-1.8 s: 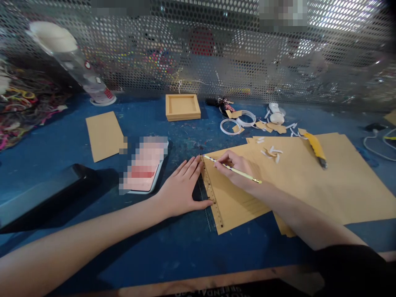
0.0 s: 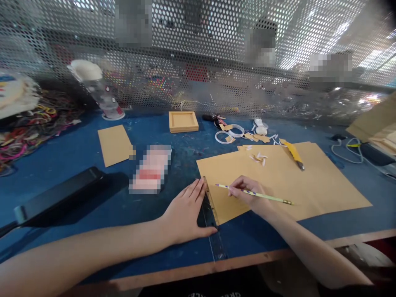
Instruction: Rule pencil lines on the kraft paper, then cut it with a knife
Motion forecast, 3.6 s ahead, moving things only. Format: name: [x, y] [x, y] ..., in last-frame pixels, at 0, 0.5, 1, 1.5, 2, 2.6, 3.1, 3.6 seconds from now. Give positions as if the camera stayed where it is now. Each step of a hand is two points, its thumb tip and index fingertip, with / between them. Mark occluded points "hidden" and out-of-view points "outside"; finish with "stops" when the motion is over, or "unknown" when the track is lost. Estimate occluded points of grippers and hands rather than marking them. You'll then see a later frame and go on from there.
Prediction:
yellow-green pencil: [254, 194] [254, 200] [254, 201] [254, 203] [255, 203] [255, 204] [263, 211] [265, 191]
clear plastic ruler: [212, 221] [216, 226] [217, 229] [218, 230] [218, 230] hidden hidden [218, 228]
left hand: [217, 231]/[205, 186] [224, 241]/[209, 192] [224, 244]/[211, 192] stops
right hand: [229, 188]/[231, 190] [227, 195]/[232, 199] [227, 198]/[233, 200] [227, 200]/[232, 201] [228, 200]/[232, 201] [229, 201]/[233, 202] [236, 220]/[241, 218] [231, 188]/[234, 190]

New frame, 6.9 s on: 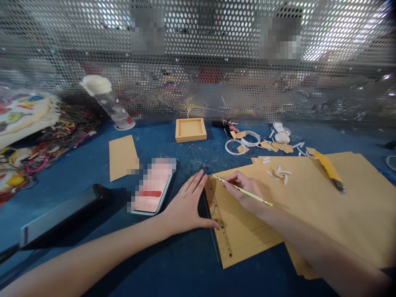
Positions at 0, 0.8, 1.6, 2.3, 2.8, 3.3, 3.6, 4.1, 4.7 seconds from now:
left hand: [219, 228]/[208, 175] [218, 216]/[209, 177] [217, 210]/[208, 176] [218, 219]/[213, 180] [218, 230]/[213, 180] [219, 230]/[211, 181] [219, 231]/[211, 181] [216, 234]/[212, 182] [219, 231]/[212, 181]

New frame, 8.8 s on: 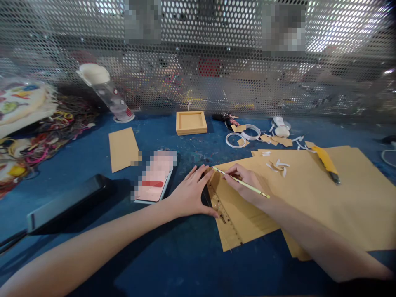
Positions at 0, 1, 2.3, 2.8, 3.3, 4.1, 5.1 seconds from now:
clear plastic ruler: [223, 211] [233, 211] hidden [219, 212] stops
left hand: [221, 221]/[215, 171] [226, 188]/[219, 169] unknown

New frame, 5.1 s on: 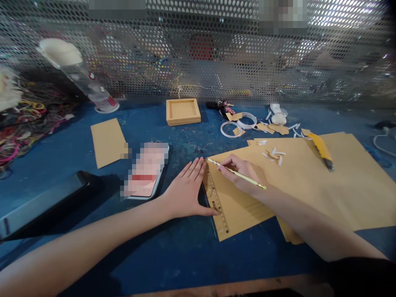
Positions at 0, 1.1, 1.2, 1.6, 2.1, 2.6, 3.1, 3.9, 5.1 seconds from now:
yellow-green pencil: [236, 173] [285, 282] [287, 289] [315, 264] [275, 216] [272, 214] [271, 212] [272, 212] [247, 160]
clear plastic ruler: [214, 200] [215, 202] [215, 202] [214, 201] [219, 234] [224, 240] [224, 240] [225, 240] [219, 204]
left hand: [218, 214]/[206, 164] [219, 215]/[208, 163] [219, 216]/[208, 163] [218, 217]/[206, 164] [229, 257]/[212, 188] [233, 264]/[214, 193] [232, 265]/[214, 193] [233, 265]/[214, 193] [220, 218]/[212, 167]
right hand: [220, 167]/[221, 168] [258, 254]/[252, 261] [260, 260]/[254, 267] [265, 234]/[258, 230] [240, 205]/[247, 207] [238, 208]/[250, 216] [240, 210]/[253, 219] [239, 214]/[256, 222] [228, 153]/[225, 155]

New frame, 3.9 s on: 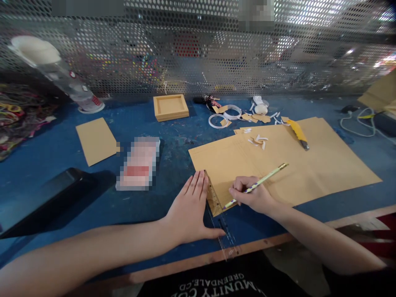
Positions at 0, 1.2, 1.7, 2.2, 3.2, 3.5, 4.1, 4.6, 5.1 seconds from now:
yellow-green pencil: [256, 185] [233, 144] [230, 150] [229, 152] stops
clear plastic ruler: [218, 216] [212, 186] [210, 185] hidden hidden [210, 184] stops
left hand: [226, 234]/[207, 178] [213, 197]/[202, 155] [212, 193]/[202, 153] unknown
right hand: [229, 191]/[243, 196] [215, 140]/[214, 143] [213, 146]/[214, 149] [212, 148]/[214, 151] stops

